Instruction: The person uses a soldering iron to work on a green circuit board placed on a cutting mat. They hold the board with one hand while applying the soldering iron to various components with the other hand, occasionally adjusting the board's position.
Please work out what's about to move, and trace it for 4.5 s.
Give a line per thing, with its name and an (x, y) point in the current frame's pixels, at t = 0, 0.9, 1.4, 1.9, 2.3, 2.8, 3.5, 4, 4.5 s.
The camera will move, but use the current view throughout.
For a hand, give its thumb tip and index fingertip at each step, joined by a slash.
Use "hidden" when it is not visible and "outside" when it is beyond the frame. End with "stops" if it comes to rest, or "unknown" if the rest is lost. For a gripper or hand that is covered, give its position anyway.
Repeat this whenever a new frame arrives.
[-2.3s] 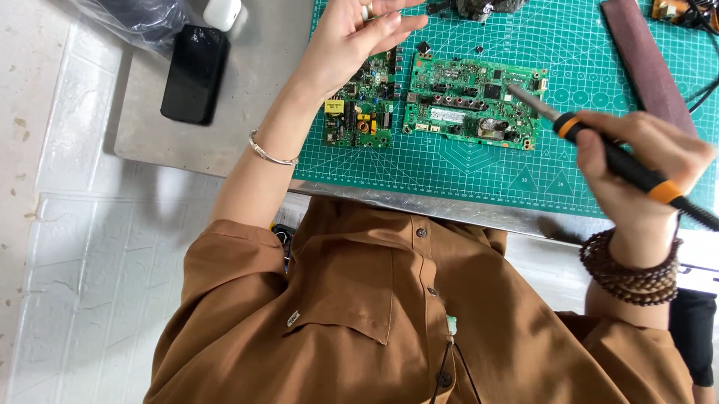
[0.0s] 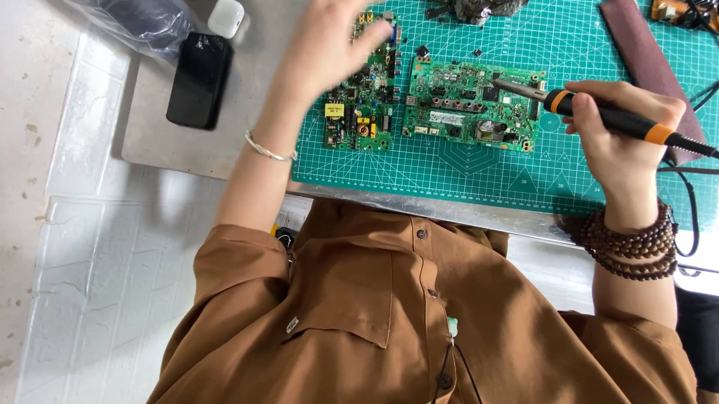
black and orange soldering iron: (595, 113) (596, 115) (614, 111) (626, 117) (616, 130) (586, 149) (559, 160) (563, 147) (573, 122)
green circuit board with white label: (475, 105) (473, 106) (479, 95) (496, 88) (509, 93) (507, 93) (500, 92) (500, 94) (500, 88)
left hand: (386, 23)/outside (409, 107)/(404, 98) (420, 85)/(416, 77) (424, 81)/(435, 21) (427, 77)/(444, 18) (426, 80)/(443, 23) stops
right hand: (577, 89)/(566, 89) (584, 89)/(575, 85) (613, 90)/(597, 83) (637, 97)/(610, 90) (618, 109)/(586, 107) (576, 132)/(561, 121) (546, 141)/(537, 133) (550, 128)/(540, 121) (548, 100)/(544, 100)

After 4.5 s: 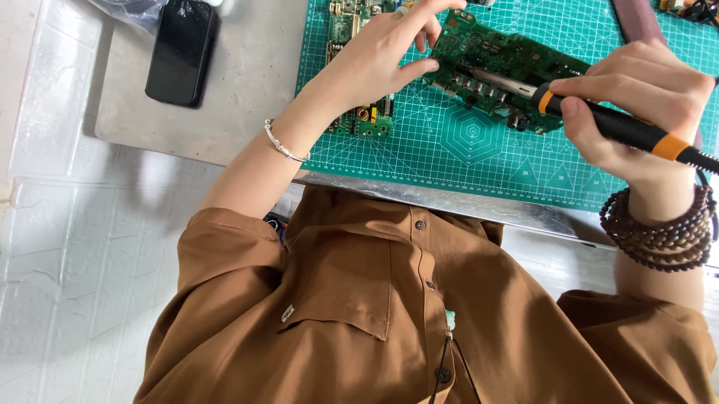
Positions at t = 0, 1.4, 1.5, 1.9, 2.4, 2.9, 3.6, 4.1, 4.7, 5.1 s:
black and orange soldering iron: (589, 116) (591, 111) (592, 112) (595, 116) (601, 109) (603, 91) (598, 105) (601, 115) (595, 114) (629, 102)
left hand: (435, 62)/(456, 5) (432, 65)/(456, 10) (434, 65)/(455, 14) (434, 69)/(431, 46) (433, 69)/(429, 47) (436, 68)/(431, 50) (433, 68)/(427, 49) (433, 67)/(428, 49) (434, 66)/(430, 46) (432, 63)/(447, 18)
right hand: (566, 91)/(559, 90) (575, 91)/(566, 84) (575, 92)/(566, 85) (582, 98)/(570, 89) (589, 88)/(574, 82) (596, 64)/(574, 68) (586, 79)/(573, 78) (588, 93)/(578, 87) (584, 90)/(574, 93) (664, 83)/(639, 75)

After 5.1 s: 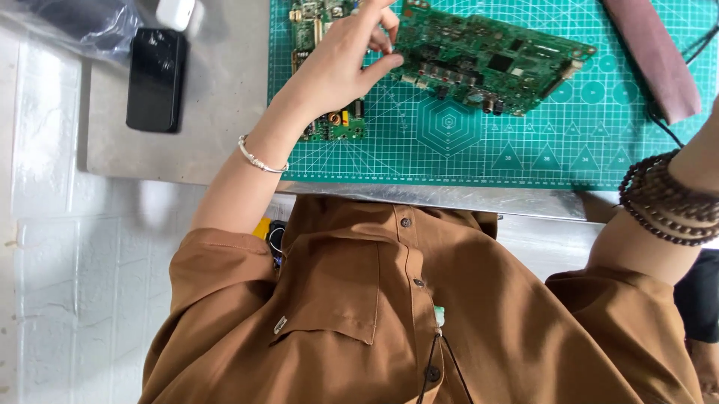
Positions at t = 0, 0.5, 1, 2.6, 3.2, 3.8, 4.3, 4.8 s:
black and orange soldering iron: (603, 71) (647, 50) (562, 82) (565, 78) (564, 87) (559, 98) (564, 89) (547, 107)
left hand: (398, 56)/(402, 8) (398, 51)/outside (398, 61)/outside outside (408, 67)/(391, 57) (410, 68)/(394, 64) stops
right hand: (648, 44)/(623, 37) (626, 12)/(631, 21) (552, 59)/(538, 71) (552, 52)/(543, 69) (552, 61)/(539, 73) (550, 72)/(536, 79) (549, 64)/(544, 77) (527, 82)/(525, 92)

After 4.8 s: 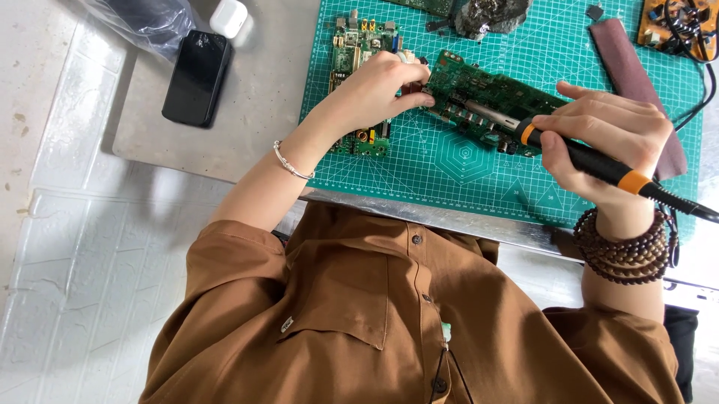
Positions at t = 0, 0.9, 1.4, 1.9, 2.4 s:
black and orange soldering iron: (561, 148) (578, 112) (575, 112) (574, 125) (572, 112)
right hand: (546, 125)/(541, 133) (554, 84)/(559, 104) (554, 87)/(561, 106) (559, 98)/(559, 113) (550, 88)/(562, 113)

